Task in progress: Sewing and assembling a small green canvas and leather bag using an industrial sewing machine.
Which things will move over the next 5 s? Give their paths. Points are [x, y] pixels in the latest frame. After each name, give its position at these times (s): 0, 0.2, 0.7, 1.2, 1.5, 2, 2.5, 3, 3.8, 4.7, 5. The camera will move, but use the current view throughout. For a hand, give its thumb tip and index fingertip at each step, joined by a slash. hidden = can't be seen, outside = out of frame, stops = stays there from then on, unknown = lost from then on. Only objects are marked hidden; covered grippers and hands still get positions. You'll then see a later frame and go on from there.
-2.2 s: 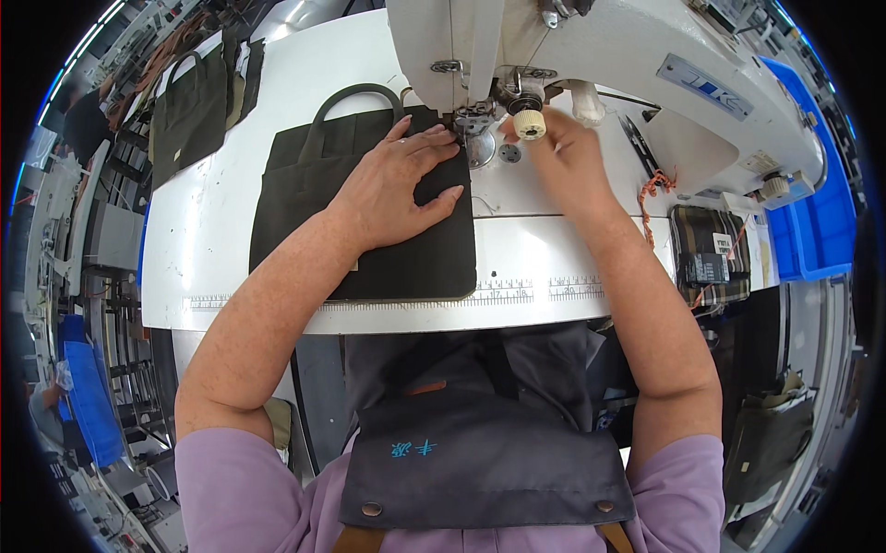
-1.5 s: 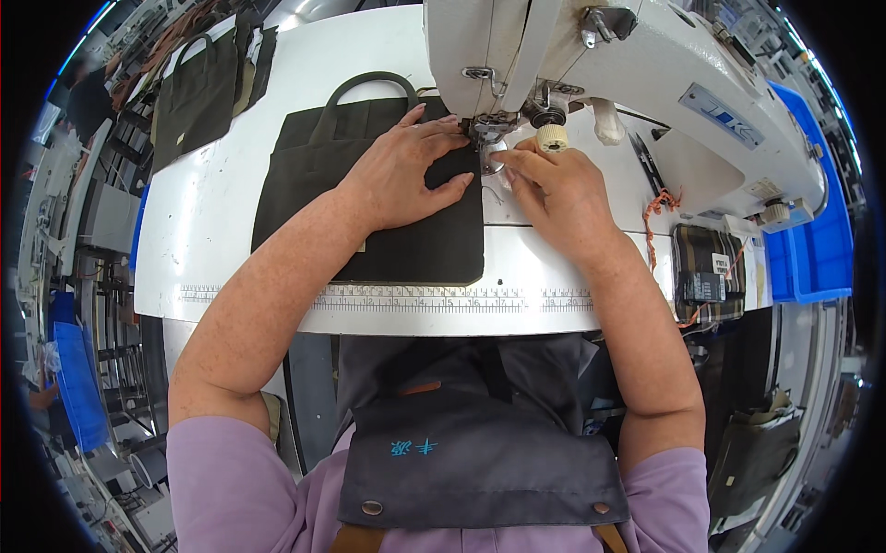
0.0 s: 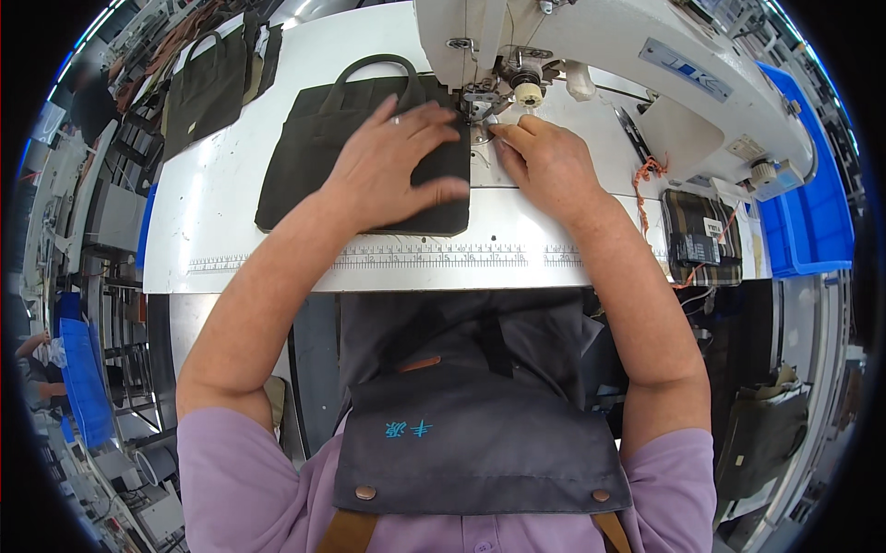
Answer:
black thread snips on an orange cord: [633, 134] [633, 134] [633, 134] [632, 135] [632, 136] [512, 147] [503, 150] [502, 151] hidden hidden hidden
left hand: [450, 183]/[451, 132] [425, 236]/[445, 192] [438, 182]/[429, 178] [420, 163]/[424, 154] [447, 178]/[455, 159] [446, 163]/[456, 148] [440, 169]/[453, 149] [436, 173]/[453, 158] [409, 216]/[458, 160] [438, 222]/[467, 151] [436, 207]/[467, 139]
right hand: [502, 144]/[500, 134] [501, 144]/[500, 136] [498, 156]/[497, 148] [609, 126]/[617, 121] [627, 133]/[626, 130] [503, 152]/[496, 140] [493, 152]/[489, 148] [495, 153]/[491, 147] [502, 154]/[494, 148] [501, 153]/[496, 144] [497, 146]/[503, 137]

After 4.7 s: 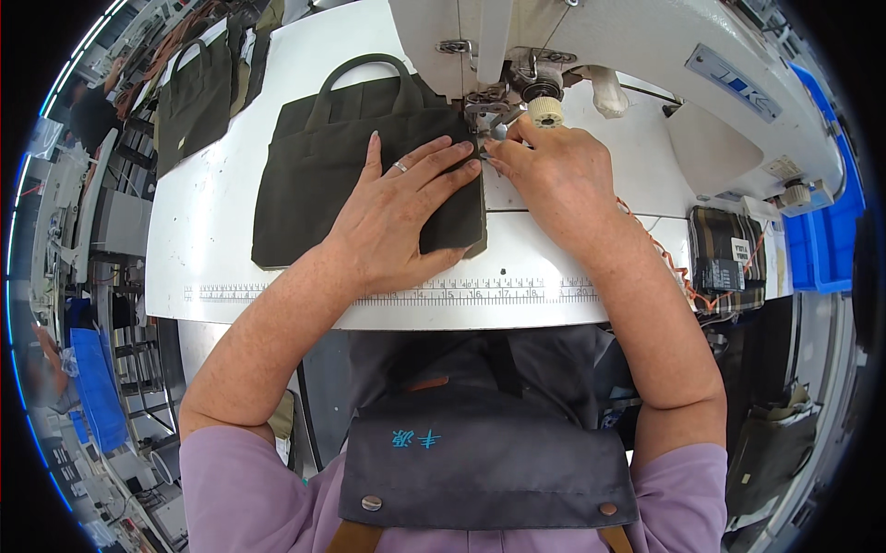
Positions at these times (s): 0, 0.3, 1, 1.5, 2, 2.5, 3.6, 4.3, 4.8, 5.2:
dark green canvas bag with handles: [370, 171] [370, 163] [368, 160] [370, 160] [367, 161] [362, 156] [356, 112] [342, 205] [359, 224] [371, 240]
black thread snips on an orange cord: hidden hidden [524, 202] [521, 216] [509, 243] [515, 238] [514, 183] [509, 184] [516, 182] [554, 133]
left hand: [444, 242]/[475, 163] [442, 225]/[474, 148] [445, 225]/[465, 194] [453, 231]/[457, 217] [443, 223]/[460, 203] [420, 228]/[468, 215] [410, 142]/[460, 133] [437, 191]/[460, 155] [467, 193]/[469, 146] [488, 198]/[475, 140]
right hand: [513, 164]/[507, 154] [508, 155]/[515, 146] [520, 194]/[511, 173] [523, 213]/[496, 193] [497, 216]/[485, 208] [498, 226]/[492, 215] [525, 192]/[490, 146] [508, 189]/[485, 147] [513, 187]/[494, 146] [539, 144]/[555, 115]

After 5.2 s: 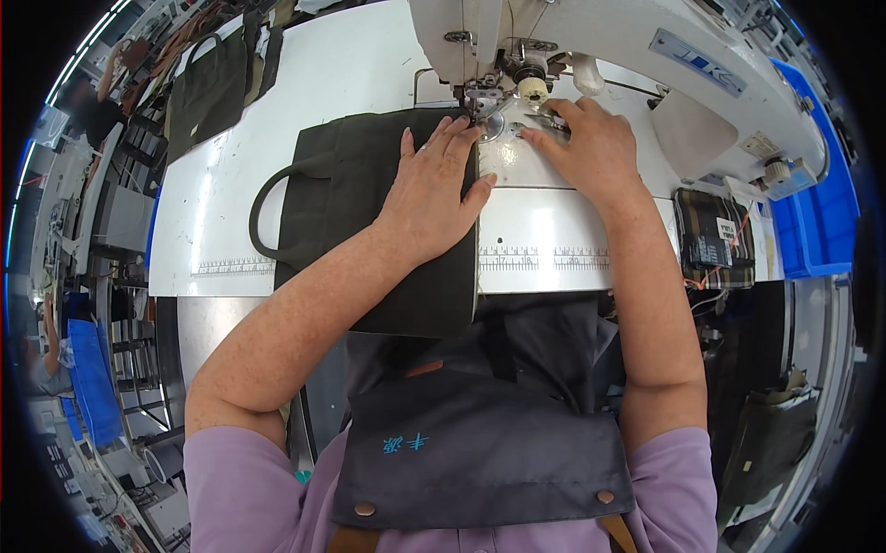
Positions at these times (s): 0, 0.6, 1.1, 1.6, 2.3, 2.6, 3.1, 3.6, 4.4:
dark green canvas bag with handles: [378, 218] [387, 219] [389, 219] [390, 220] [390, 221] [381, 217] [383, 220] [388, 219] [391, 175]
black thread snips on an orange cord: [548, 124] [584, 124] stops
left hand: [488, 181]/[476, 129] [445, 325]/[466, 273] [446, 315]/[466, 276] [435, 315]/[470, 277] [405, 290]/[414, 275] [365, 272]/[379, 232] [387, 298]/[416, 260] [449, 273]/[472, 224] [474, 209]/[484, 167]
right hand: [534, 135]/[549, 109] [485, 330]/[486, 305] [456, 319]/[453, 330] [451, 331]/[466, 348] [478, 321]/[465, 309] [476, 318]/[464, 308] [477, 323]/[466, 315] [485, 326]/[478, 316] [490, 264]/[496, 258]

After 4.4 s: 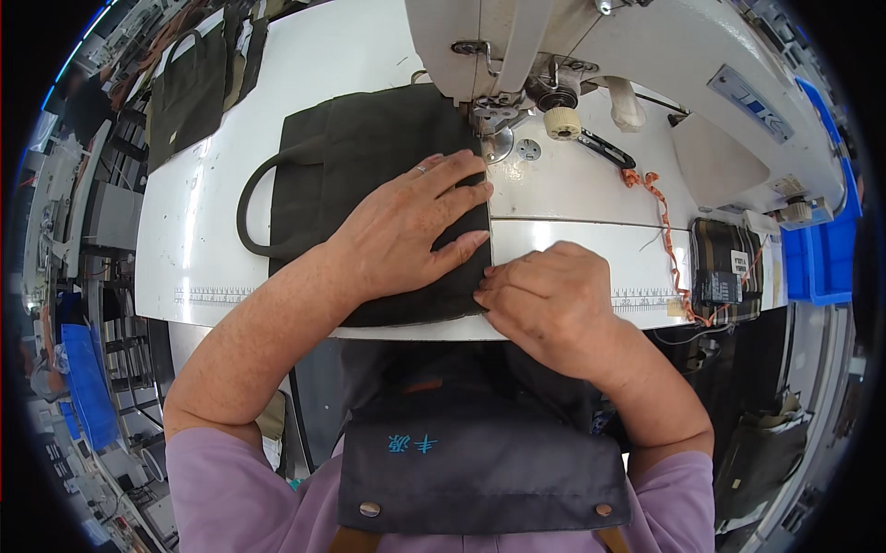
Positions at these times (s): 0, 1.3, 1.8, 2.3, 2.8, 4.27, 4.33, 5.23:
dark green canvas bag with handles: [381, 200] [375, 125] [373, 98] [345, 128] [341, 164] [368, 222] [370, 220] [371, 145]
left hand: [474, 237]/[487, 189] [409, 199]/[468, 186] [413, 155]/[472, 143] [423, 174]/[471, 144] [446, 196]/[468, 142] [458, 294]/[463, 222] [456, 296]/[465, 225] [457, 175]/[462, 135]
right hand: [490, 303]/[498, 299] [489, 200]/[493, 189] [499, 177]/[495, 158] [502, 164]/[497, 147] [503, 165]/[492, 150] [510, 184]/[492, 171] [509, 201]/[489, 191] [512, 167]/[497, 150]

